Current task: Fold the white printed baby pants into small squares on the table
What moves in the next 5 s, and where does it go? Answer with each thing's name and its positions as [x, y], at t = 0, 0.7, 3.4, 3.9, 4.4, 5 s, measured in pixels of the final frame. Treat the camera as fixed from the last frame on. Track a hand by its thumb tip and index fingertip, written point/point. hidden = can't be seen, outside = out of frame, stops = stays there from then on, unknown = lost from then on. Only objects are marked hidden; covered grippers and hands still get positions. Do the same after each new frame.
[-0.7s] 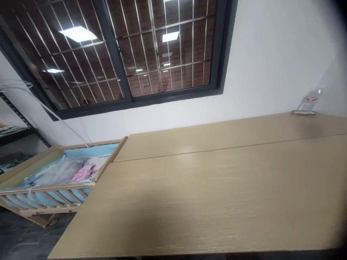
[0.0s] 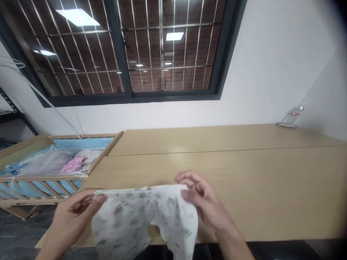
white printed baby pants: [145, 215] [170, 205] [164, 187] [156, 188] [150, 193] [148, 191]
left hand: [110, 191]/[106, 191] [152, 166]/[151, 163] [200, 214]/[201, 222] [171, 212]/[173, 228] [137, 219]/[135, 236] [144, 235]/[140, 215]
right hand: [180, 191]/[176, 182] [184, 165]/[180, 164] [176, 154]/[179, 155] [165, 148]/[167, 147] [149, 154]/[148, 153] [133, 170]/[133, 158]

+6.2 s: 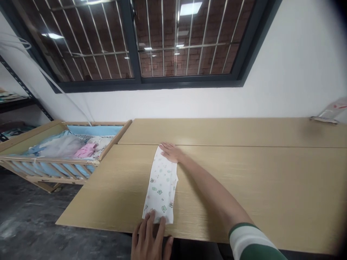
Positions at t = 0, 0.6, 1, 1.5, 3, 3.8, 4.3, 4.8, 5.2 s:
white printed baby pants: [162, 184] [163, 183] [170, 197] [176, 185] [172, 175] [173, 175] [174, 166] [174, 162] [173, 163]
left hand: [163, 232]/[163, 217] [155, 230]/[159, 217] [147, 240]/[163, 241] [163, 197]/[167, 193] [187, 209]/[179, 191] [163, 192]/[168, 193] [167, 163]/[166, 167] [167, 159]/[164, 158] [165, 160]/[161, 152]
right hand: [161, 152]/[159, 145] [175, 234]/[167, 216] [187, 244]/[177, 242] [194, 197]/[187, 192] [163, 182]/[156, 172] [174, 172]/[171, 171] [180, 175]/[176, 173] [181, 159]/[183, 158] [183, 158]/[185, 152]

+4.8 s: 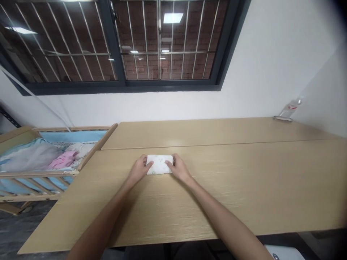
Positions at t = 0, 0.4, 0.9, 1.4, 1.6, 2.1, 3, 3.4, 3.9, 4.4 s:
left hand: [153, 161]/[151, 161] [151, 162]/[147, 155] [163, 171]/[159, 158] [159, 171]/[152, 158] [160, 173]/[153, 157] [156, 172]/[157, 161] [155, 169]/[152, 162] [154, 171]/[153, 165] [172, 189]/[171, 184] [169, 187]/[166, 178]
right hand: [167, 161]/[169, 159] [168, 160]/[171, 154] [160, 171]/[157, 158] [161, 171]/[164, 157] [162, 174]/[165, 157] [168, 173]/[164, 157] [167, 162]/[171, 158] [167, 163]/[169, 159] [160, 176]/[150, 168] [159, 170]/[153, 163]

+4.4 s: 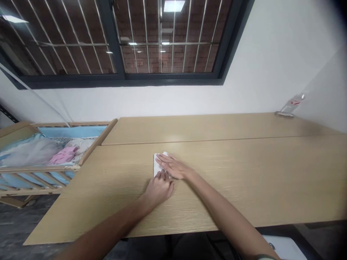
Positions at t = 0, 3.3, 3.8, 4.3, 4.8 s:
white printed baby pants: [162, 165] hidden [139, 217] [163, 195] [163, 195]

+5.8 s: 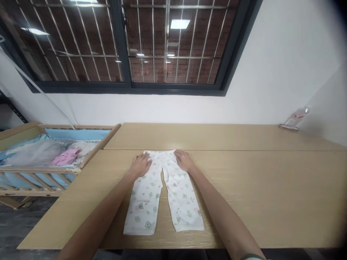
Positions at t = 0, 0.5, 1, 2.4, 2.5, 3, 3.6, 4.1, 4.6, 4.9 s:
white printed baby pants: [164, 188] [162, 190] [161, 190] [145, 193] [144, 194] [144, 192] [144, 190] [145, 191] [150, 193] [159, 195]
left hand: [150, 160]/[150, 155] [200, 221]/[193, 220] [206, 229]/[201, 218] [131, 226]/[126, 246] [128, 227]/[123, 244] [136, 238]/[134, 222] [141, 248]/[143, 226] [140, 248]/[143, 226] [154, 251]/[153, 230] [158, 248]/[160, 232]
right hand: [178, 157]/[173, 153] [174, 150]/[175, 151] [173, 151]/[176, 152] [147, 150]/[147, 147] [147, 151]/[146, 149] [132, 165]/[131, 161] [133, 202]/[128, 187] [145, 162]/[145, 154] [150, 161]/[148, 153] [158, 163]/[155, 155]

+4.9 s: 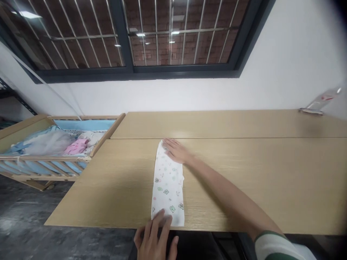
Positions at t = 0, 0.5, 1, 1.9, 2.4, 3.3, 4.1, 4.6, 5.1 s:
white printed baby pants: [168, 183] [168, 186] [171, 175] [169, 166] [168, 167] [169, 163] [168, 155] stops
left hand: [169, 230]/[170, 216] [152, 230]/[165, 228] [158, 183]/[161, 179] [179, 190]/[170, 176] [175, 195]/[171, 179] [160, 175]/[161, 178] [163, 154]/[161, 155] [163, 153]/[156, 143] [173, 163]/[166, 149]
right hand: [166, 153]/[162, 144] [182, 239]/[169, 225] [183, 184]/[179, 174] [161, 165]/[154, 154] [159, 169]/[153, 159] [179, 183]/[171, 167] [176, 152]/[177, 149] [176, 152]/[177, 142] [167, 161]/[165, 149]

